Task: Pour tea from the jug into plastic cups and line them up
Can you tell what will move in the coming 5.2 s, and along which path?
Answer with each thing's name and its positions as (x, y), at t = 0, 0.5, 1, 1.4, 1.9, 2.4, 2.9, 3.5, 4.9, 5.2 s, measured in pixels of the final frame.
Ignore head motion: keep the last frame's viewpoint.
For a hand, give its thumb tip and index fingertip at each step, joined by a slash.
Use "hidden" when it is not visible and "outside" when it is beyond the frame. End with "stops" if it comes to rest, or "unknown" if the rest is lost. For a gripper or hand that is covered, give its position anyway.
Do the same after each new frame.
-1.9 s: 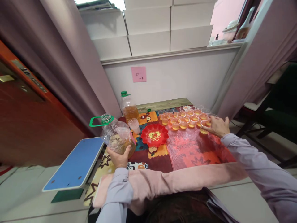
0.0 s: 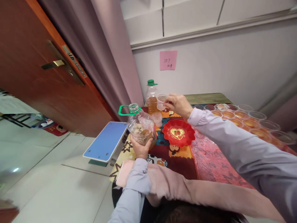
open clear plastic jug with green handle: (141, 126) (141, 126) (146, 120) (153, 137) (155, 134) (155, 131) stops
clear plastic cup: (161, 102) (177, 129) (180, 127) stops
left hand: (151, 138)/(133, 132) (153, 137)/(131, 131) (151, 137)/(135, 122) (151, 152)/(144, 129) (149, 149)/(144, 125) (150, 146)/(144, 126) stops
right hand: (164, 106)/(164, 107) (180, 130)/(179, 131) (183, 129)/(179, 126) (174, 142)/(172, 133) (172, 146)/(171, 130) (173, 143)/(170, 129) stops

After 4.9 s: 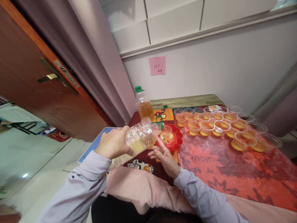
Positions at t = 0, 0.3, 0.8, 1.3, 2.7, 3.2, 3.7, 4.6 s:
open clear plastic jug with green handle: (140, 138) (139, 137) (137, 135) (124, 137) hidden (125, 135) stops
clear plastic cup: (166, 133) (166, 133) (166, 133) (166, 133) (178, 132) (221, 137) (224, 139) (225, 139)
left hand: (132, 152)/(128, 135) (131, 153)/(128, 135) (138, 149)/(129, 131) (136, 146)/(116, 141) unknown
right hand: (154, 150)/(155, 135) (153, 150)/(155, 135) (156, 147)/(158, 133) (152, 150)/(150, 146) (174, 134)/(182, 119) (217, 134)/(227, 123) (217, 132)/(227, 123) (146, 124)/(146, 125)

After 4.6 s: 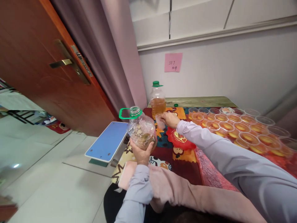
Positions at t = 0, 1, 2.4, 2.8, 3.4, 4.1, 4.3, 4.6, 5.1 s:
open clear plastic jug with green handle: (142, 129) hidden (153, 136) (155, 135) (156, 133) stops
clear plastic cup: (160, 120) (181, 129) stops
right hand: (161, 119)/(160, 121) (184, 131)/(184, 132) (173, 139)/(171, 129) (173, 138)/(170, 130) (173, 137)/(169, 130) stops

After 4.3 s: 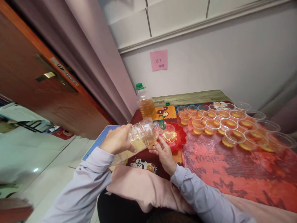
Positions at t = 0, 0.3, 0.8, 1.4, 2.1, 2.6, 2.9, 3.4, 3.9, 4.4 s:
open clear plastic jug with green handle: (139, 138) (139, 137) (140, 137) (140, 137) (139, 137) (139, 137) (139, 137) (140, 136) (140, 137) (123, 135)
left hand: (134, 151)/(132, 132) (134, 150)/(133, 131) (135, 149)/(133, 130) (134, 150)/(133, 130) (134, 150)/(133, 130) (134, 150)/(133, 131) (135, 150)/(133, 130) (134, 150)/(133, 129) (137, 150)/(135, 131) (136, 142)/(120, 139)
right hand: (154, 142)/(154, 134) (155, 141)/(155, 134) (155, 141)/(155, 134) (155, 141)/(154, 134) (155, 141)/(154, 134) (154, 141)/(153, 135) (155, 141)/(153, 135) (155, 141)/(154, 135) (156, 140)/(158, 132) (154, 145)/(151, 145)

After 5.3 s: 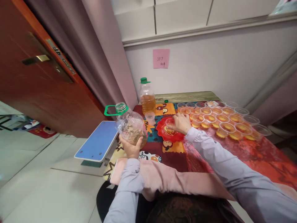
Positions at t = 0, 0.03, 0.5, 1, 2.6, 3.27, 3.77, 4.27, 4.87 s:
open clear plastic jug with green handle: (131, 126) (131, 126) (129, 126) (129, 125) (131, 127) (131, 126) (131, 127) (134, 131) (139, 137)
clear plastic cup: (170, 125) (170, 125) (175, 123) (210, 128) stops
clear plastic cup: hidden hidden hidden hidden (149, 119) (150, 107) (168, 125) stops
right hand: (166, 126)/(172, 120) (166, 126)/(172, 120) (170, 125)/(176, 119) (206, 127)/(213, 123) (151, 120)/(149, 119) (153, 111)/(153, 112) (172, 127)/(170, 127) (163, 135)/(162, 131) (155, 138)/(154, 130)

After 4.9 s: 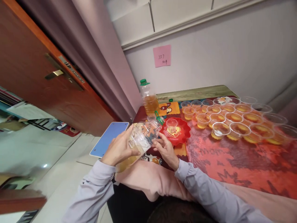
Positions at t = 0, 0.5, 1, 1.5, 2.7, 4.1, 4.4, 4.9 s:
open clear plastic jug with green handle: (138, 140) (143, 135) (144, 133) (145, 132) (146, 130) (145, 130) stops
left hand: (138, 150)/(134, 125) (139, 147)/(139, 121) (141, 145)/(140, 119) (141, 144)/(141, 120) (142, 142)/(142, 120) (142, 142)/(141, 120) (142, 142)/(141, 120) (144, 141)/(136, 118)
right hand: (153, 142)/(155, 132) (156, 138)/(156, 132) (158, 136)/(156, 131) stops

